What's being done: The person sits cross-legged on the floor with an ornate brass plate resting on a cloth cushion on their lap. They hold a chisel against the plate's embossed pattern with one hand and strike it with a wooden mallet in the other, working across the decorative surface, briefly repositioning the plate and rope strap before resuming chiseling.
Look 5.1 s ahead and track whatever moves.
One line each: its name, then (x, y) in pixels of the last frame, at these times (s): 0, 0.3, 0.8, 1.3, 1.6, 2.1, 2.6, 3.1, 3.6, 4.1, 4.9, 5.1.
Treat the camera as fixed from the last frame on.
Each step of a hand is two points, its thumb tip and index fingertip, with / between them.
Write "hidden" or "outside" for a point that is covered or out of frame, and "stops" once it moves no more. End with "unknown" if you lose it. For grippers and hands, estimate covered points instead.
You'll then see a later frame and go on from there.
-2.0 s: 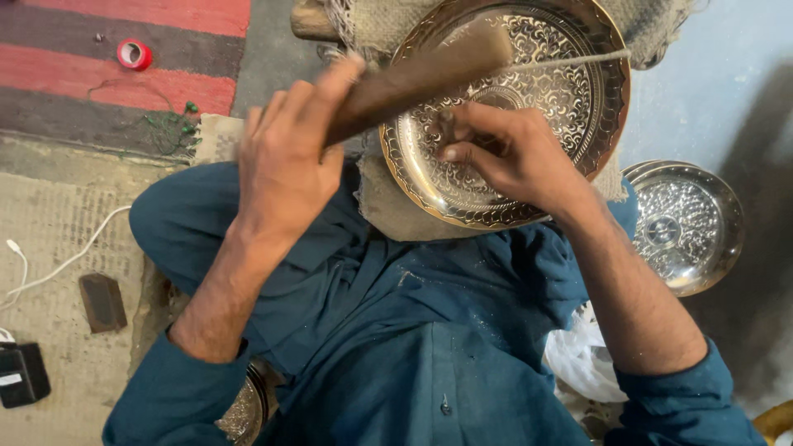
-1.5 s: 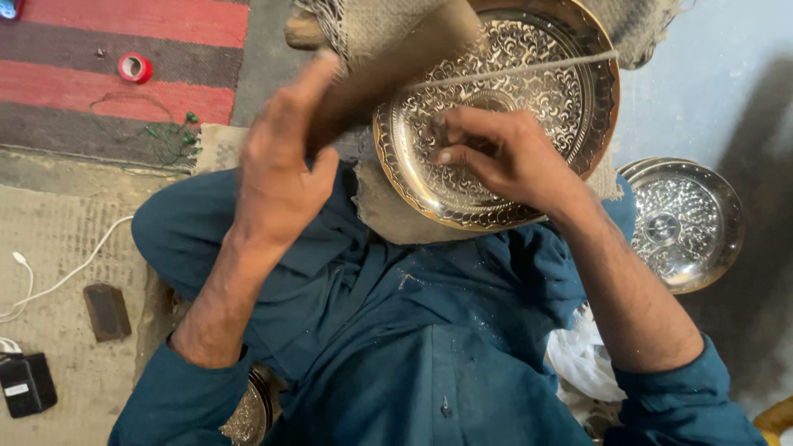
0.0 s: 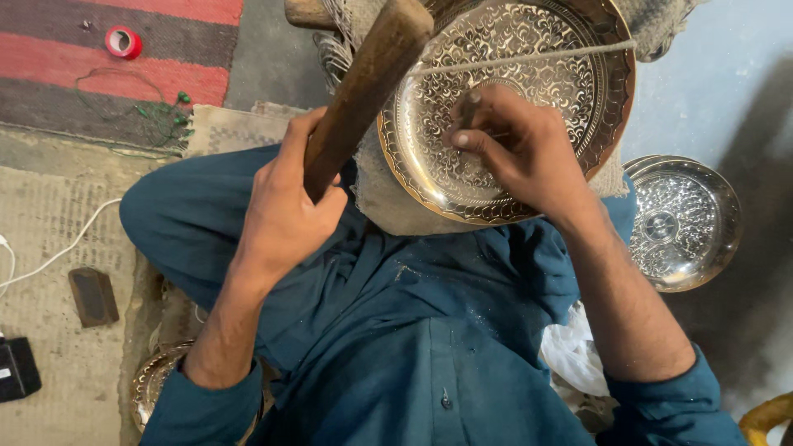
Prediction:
wooden mallet stick: (359, 99) (368, 94) (328, 66) (369, 76) (322, 65) (341, 94) (327, 66) (375, 95) (382, 84) (372, 101) (359, 107) (365, 106)
left hand: (336, 182)/(323, 109) (328, 165)/(327, 88) (330, 130)/(309, 42) (300, 140)/(337, 65) (305, 138)/(291, 37) (291, 144)/(310, 60) (318, 137)/(306, 38) (321, 139)/(351, 53) (333, 139)/(350, 54) (328, 138)/(348, 56) (330, 187)/(320, 117) (337, 186)/(330, 113)
right hand: (459, 138)/(460, 118) (454, 138)/(456, 119) (454, 140)/(455, 119) (451, 138)/(457, 122) (453, 140)/(456, 117) (449, 137)/(455, 112) (449, 138)/(453, 117) (449, 137)/(458, 122) (447, 140)/(459, 128) (446, 137)/(454, 130) (459, 147)/(470, 141) (459, 148)/(465, 134)

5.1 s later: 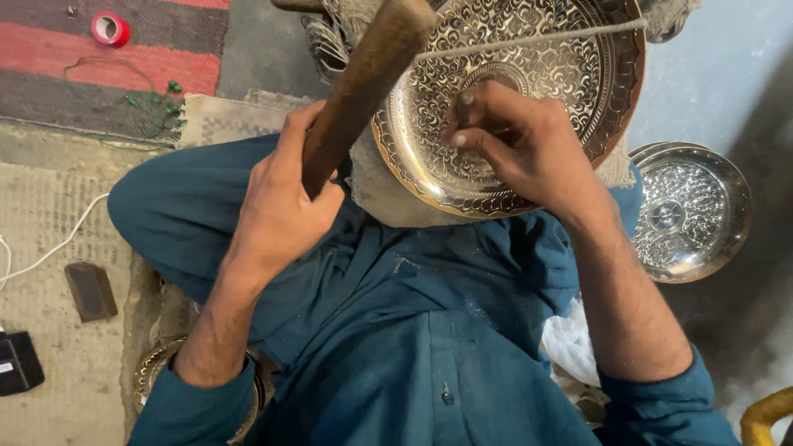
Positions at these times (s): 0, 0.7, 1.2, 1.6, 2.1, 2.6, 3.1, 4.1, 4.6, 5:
wooden mallet stick: (359, 94) (375, 102) (380, 85) (364, 95) (366, 82) (364, 99) (380, 96) (295, 76) (348, 98) (360, 85)
small metal chisel: (462, 114) (454, 120) (453, 110) (452, 111) (464, 112) (449, 118) (443, 118) (442, 112) (454, 112) (454, 111)
left hand: (332, 178)/(323, 102) (325, 141)/(352, 56) (316, 136)/(351, 58) (316, 139)/(339, 59) (341, 165)/(328, 84) (360, 183)/(336, 116) (346, 170)/(334, 85) (334, 159)/(295, 81) (346, 180)/(323, 107) (347, 169)/(334, 82)
right hand: (458, 137)/(463, 123) (453, 138)/(464, 127) (452, 137)/(455, 122) (452, 135)/(453, 109) (459, 136)/(467, 116) (453, 146)/(446, 118) (447, 140)/(448, 125) (450, 142)/(448, 121) (458, 135)/(472, 120) (456, 139)/(457, 118)

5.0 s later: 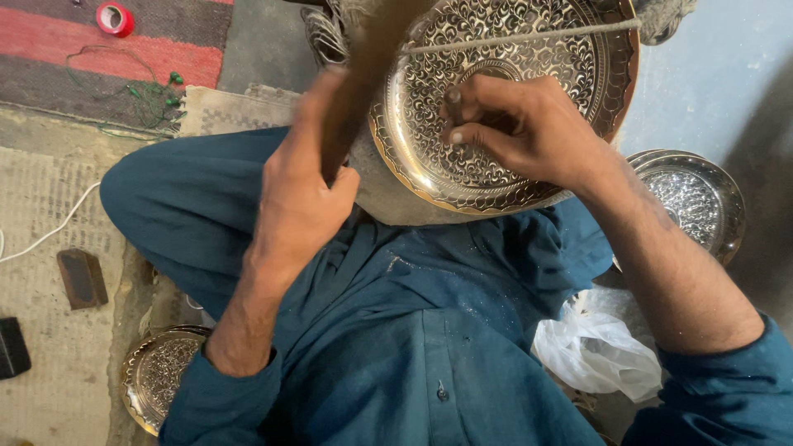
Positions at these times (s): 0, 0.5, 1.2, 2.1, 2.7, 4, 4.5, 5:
wooden mallet stick: (359, 81) (387, 82) (344, 74) (384, 103) (352, 61) (355, 82) (316, 311) (344, 307)
small metal chisel: (452, 110) (450, 110) (460, 104) (459, 110) (457, 108) (461, 99) (756, 9) hidden
left hand: (344, 164)/(333, 75) (343, 151)/(343, 69) (327, 158)/(312, 75) (337, 143)/(355, 62) (344, 133)/(331, 42) (311, 151)/(314, 73) (300, 344)/(312, 298) (373, 200)/(362, 199)
right hand: (453, 138)/(455, 117) (456, 134)/(450, 116) (458, 133)/(459, 116) (460, 130)/(466, 118) (459, 135)/(461, 116) (471, 109)/(477, 108) outside (525, 95)/(535, 82)

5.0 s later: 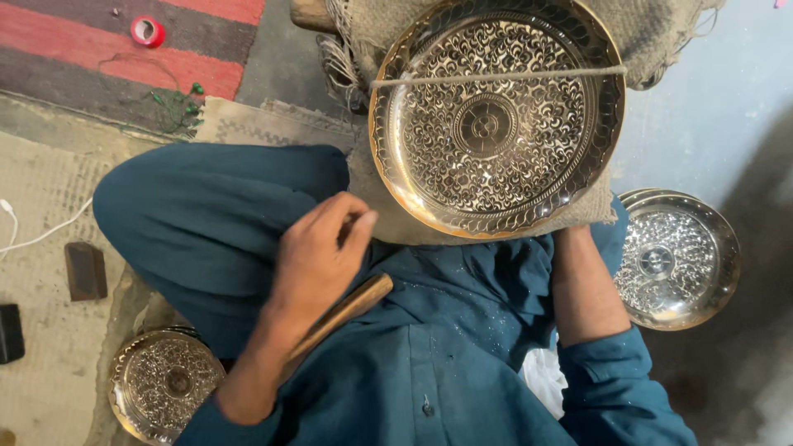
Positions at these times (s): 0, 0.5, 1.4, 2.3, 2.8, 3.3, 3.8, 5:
wooden mallet stick: (332, 322) (332, 322) (332, 322) (351, 298) (337, 308) (280, 234) (360, 138) (376, 96)
small metal chisel: hidden hidden hidden (672, 248) (482, 165) (453, 149) (446, 144) (446, 145)
left hand: (373, 217)/(362, 215) (375, 138)/(365, 125) (435, 433)/(446, 409) (341, 295)/(332, 295) (319, 340)/(320, 303) (288, 291)/(278, 246) (335, 198)/(327, 146) (329, 164)/(365, 93)
right hand: (530, 127)/(540, 116) (528, 129)/(537, 123) (554, 136)/(561, 140) (667, 263)/(676, 251) (485, 175)/(490, 148) (450, 172)/(450, 151) stops

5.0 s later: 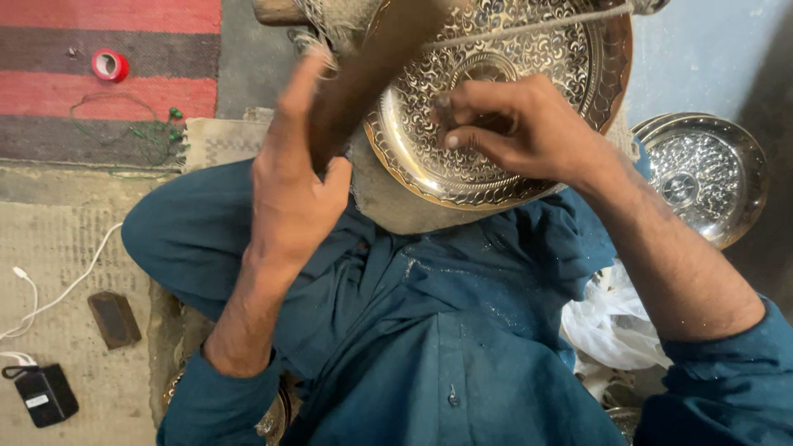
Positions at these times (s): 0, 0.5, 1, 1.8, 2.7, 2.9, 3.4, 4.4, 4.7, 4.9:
wooden mallet stick: (362, 81) (346, 77) (374, 109) (332, 88) (375, 115) (373, 109) (365, 98) (354, 111) (386, 110) (380, 102)
left hand: (327, 162)/(349, 80) (331, 152)/(320, 70) (322, 161)/(340, 83) (320, 163)/(298, 85) (321, 165)/(339, 86) (320, 161)/(337, 83) (318, 152)/(321, 69) (342, 177)/(320, 104) (341, 168)/(341, 79) (335, 163)/(337, 76)
right hand: (452, 142)/(452, 124) (449, 144)/(452, 126) (449, 141)/(450, 123) (448, 137)/(446, 119) (448, 141)/(441, 120) (446, 144)/(433, 121) (446, 140)/(434, 119) (453, 148)/(449, 125) (452, 145)/(450, 118) (450, 143)/(446, 118)

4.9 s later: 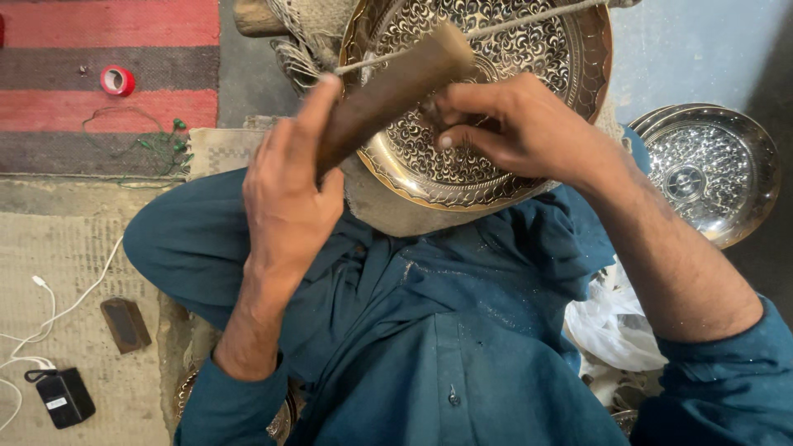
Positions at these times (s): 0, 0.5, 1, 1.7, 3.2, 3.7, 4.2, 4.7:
wooden mallet stick: (372, 107) (325, 88) (343, 88) (350, 129) (370, 70) (355, 108) (362, 71) (351, 70)
small metal chisel: (434, 118) (429, 119) (430, 117) (464, 122) (473, 110) stops
left hand: (331, 167)/(327, 82) (330, 159)/(295, 79) (324, 155)/(318, 80) (336, 198)/(322, 127) (328, 141)/(335, 43) (318, 136)/(352, 57) (323, 138)/(356, 67) (321, 137)/(352, 60)
right hand: (443, 144)/(438, 119) (443, 143)/(433, 119) (440, 145)/(431, 124) (457, 141)/(458, 113) (464, 133)/(464, 100) (467, 134)/(465, 104) (469, 135)/(468, 112) (469, 136)/(465, 106)

